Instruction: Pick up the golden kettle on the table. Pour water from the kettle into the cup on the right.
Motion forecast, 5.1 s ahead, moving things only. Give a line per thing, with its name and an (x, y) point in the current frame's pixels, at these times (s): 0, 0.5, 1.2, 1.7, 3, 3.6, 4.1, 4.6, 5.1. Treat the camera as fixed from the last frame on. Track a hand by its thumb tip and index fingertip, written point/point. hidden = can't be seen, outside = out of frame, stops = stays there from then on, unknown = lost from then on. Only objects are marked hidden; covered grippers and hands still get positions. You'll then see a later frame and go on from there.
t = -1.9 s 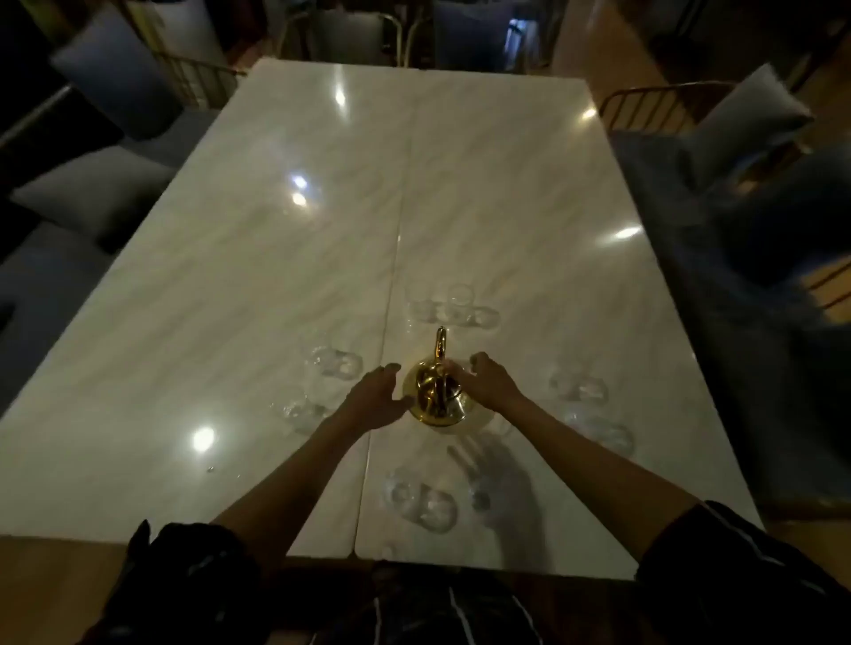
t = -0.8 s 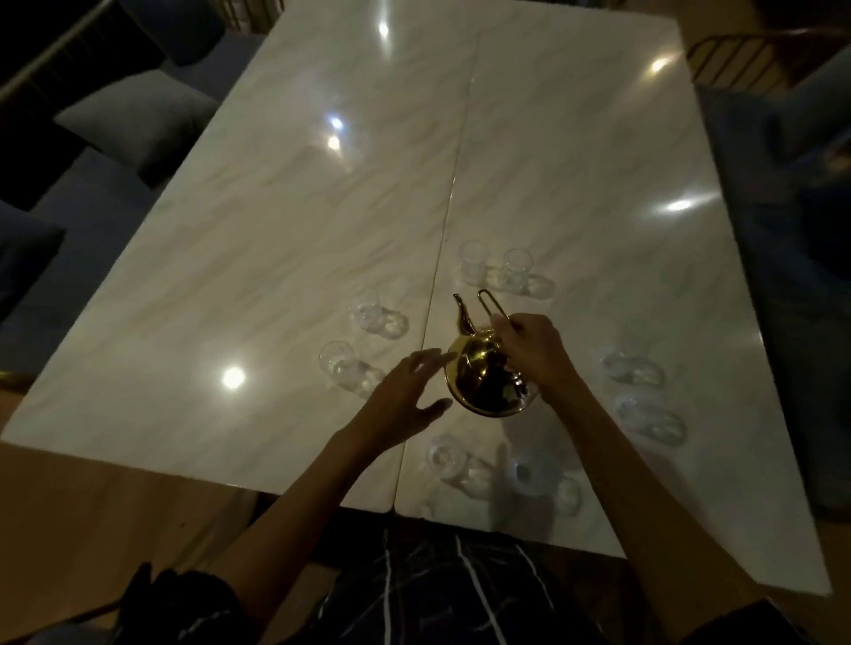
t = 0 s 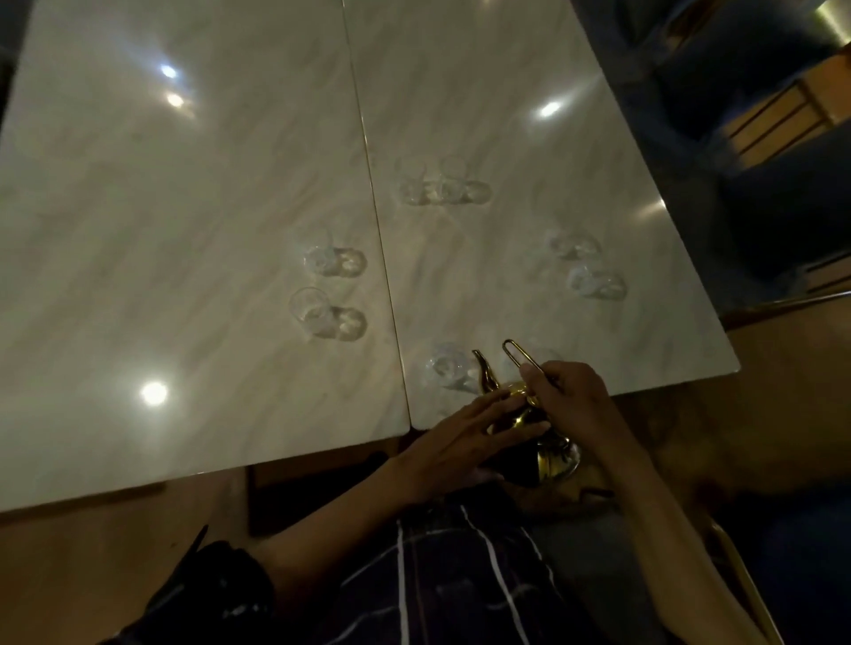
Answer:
golden kettle: (532, 434) (536, 453) (543, 454) (547, 455) (556, 462) (559, 463) (555, 462) (528, 450) (533, 436)
left hand: (504, 471)/(540, 414) (509, 484)/(547, 425) (514, 487)/(550, 428) (514, 488)/(554, 428) (524, 492)/(563, 434) (527, 495)/(566, 435) (521, 494)/(560, 435) (503, 484)/(536, 428) (498, 460)/(546, 427)
right hand: (524, 362)/(529, 399) (524, 369)/(527, 406) (527, 373)/(533, 411) (530, 372)/(533, 410) (540, 378)/(545, 414) (543, 379)/(546, 416) (539, 379)/(544, 418) (517, 376)/(522, 412) (545, 381)/(536, 412)

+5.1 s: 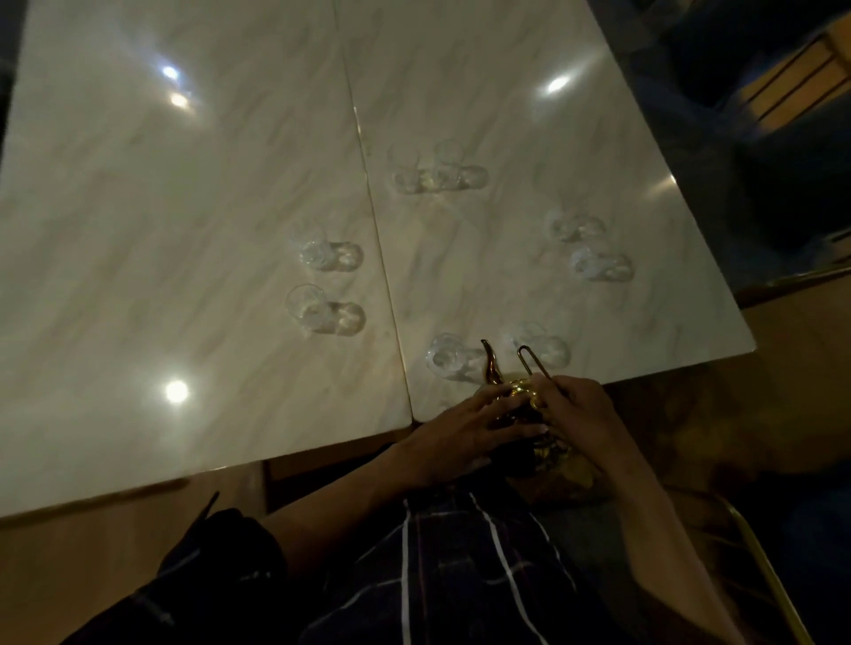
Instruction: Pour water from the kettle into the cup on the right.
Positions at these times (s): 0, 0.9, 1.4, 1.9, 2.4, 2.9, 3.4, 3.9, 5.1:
golden kettle: (527, 428) (628, 432) (635, 431) (649, 431) stops
left hand: (494, 452)/(540, 418) (562, 440)/(634, 413) (571, 440)/(636, 413) (589, 446)/(653, 415) (581, 444)/(653, 413) (584, 446)/(654, 413) (588, 443)/(656, 414) (593, 445)/(658, 412) (586, 447)/(649, 413)
right hand: (536, 373)/(528, 404) (627, 356)/(618, 383) (628, 351)/(622, 383) (642, 350)/(632, 378) (642, 350)/(634, 380) (641, 350)/(636, 381) (640, 349)/(630, 378) (643, 350)/(640, 385) (638, 348)/(629, 377)

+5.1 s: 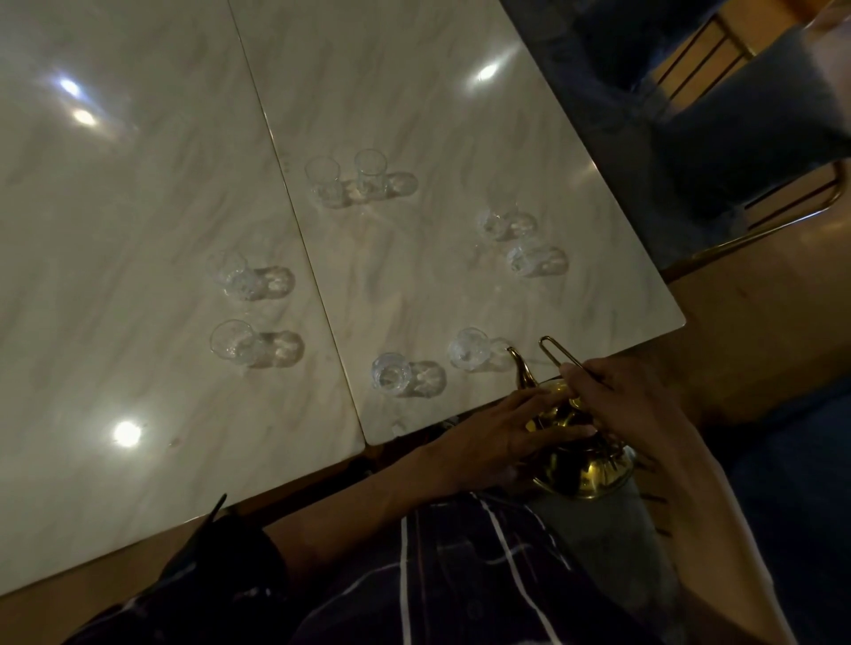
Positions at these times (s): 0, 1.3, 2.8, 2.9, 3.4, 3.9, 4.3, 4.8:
golden kettle: (581, 442) (581, 438) (615, 329) (620, 317) (632, 278) (639, 266) (648, 259) (663, 261)
left hand: (530, 459)/(583, 421) (530, 454)/(584, 420) (589, 351)/(621, 316) (584, 341)/(625, 304) (598, 304)/(634, 263) (611, 295)/(641, 252) (621, 291)/(650, 246) (631, 295)/(662, 253)
right hand: (563, 361)/(558, 390) (562, 360)/(560, 391) (617, 264)/(614, 291) (622, 251)/(619, 280) (626, 210)/(624, 238) (625, 201)/(625, 228) (632, 196)/(633, 220) (649, 189)/(648, 218)

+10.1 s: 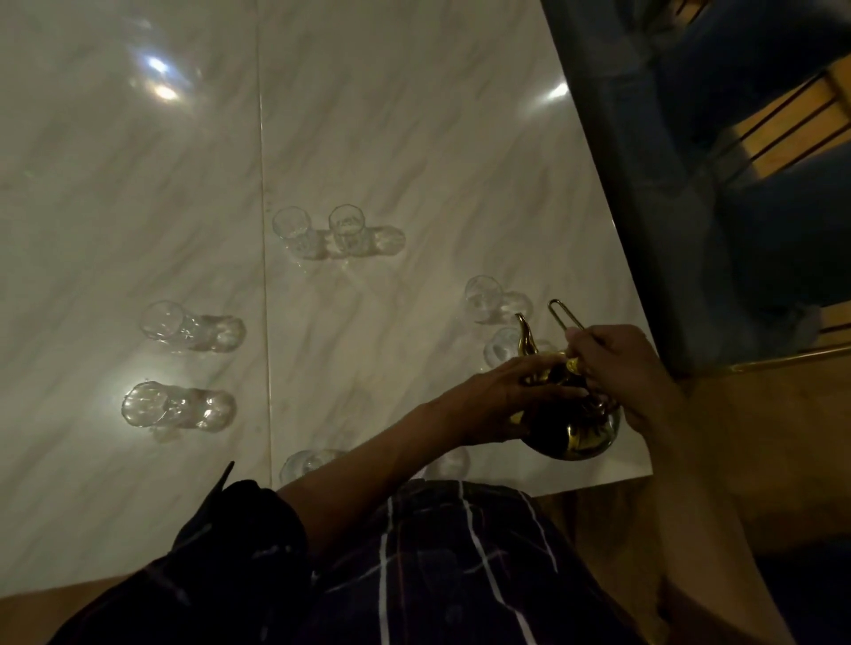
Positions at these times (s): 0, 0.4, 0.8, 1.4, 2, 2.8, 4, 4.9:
golden kettle: (569, 408) (569, 374) (576, 366) (602, 362) (608, 361) (613, 360) stops
left hand: (532, 424)/(575, 382) (532, 397)/(575, 342) (538, 389)/(577, 332) (562, 387)/(600, 326) (568, 388)/(605, 324) (575, 389)/(611, 321) stops
right hand: (570, 330)/(563, 358) (556, 280)/(548, 304) (560, 267)/(553, 290) (581, 256)/(573, 283) (581, 254)/(577, 283) (585, 252)/(582, 281) stops

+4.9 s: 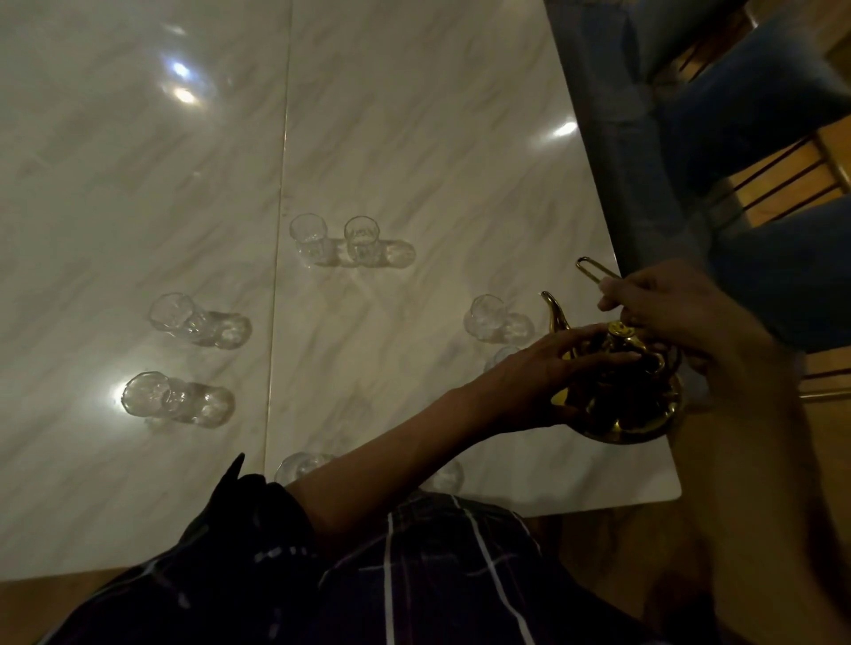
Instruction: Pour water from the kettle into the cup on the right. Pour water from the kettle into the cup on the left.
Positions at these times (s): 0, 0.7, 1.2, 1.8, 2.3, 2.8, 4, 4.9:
golden kettle: (622, 384) (622, 384) (621, 384) (610, 387) (561, 381) (447, 354) (396, 256) (411, 239)
left hand: (581, 412)/(620, 347) (581, 411)/(620, 347) (581, 411)/(621, 346) (574, 410)/(608, 352) (527, 403)/(568, 351) (431, 380)/(466, 321) (383, 278)/(399, 229) (399, 264)/(412, 207)
right hand: (599, 279)/(596, 306) (602, 278)/(595, 306) (602, 276)/(598, 304) (594, 284)/(589, 311) (564, 295)/(555, 319) (451, 267)/(439, 291) (365, 177)/(371, 189) (373, 154)/(379, 169)

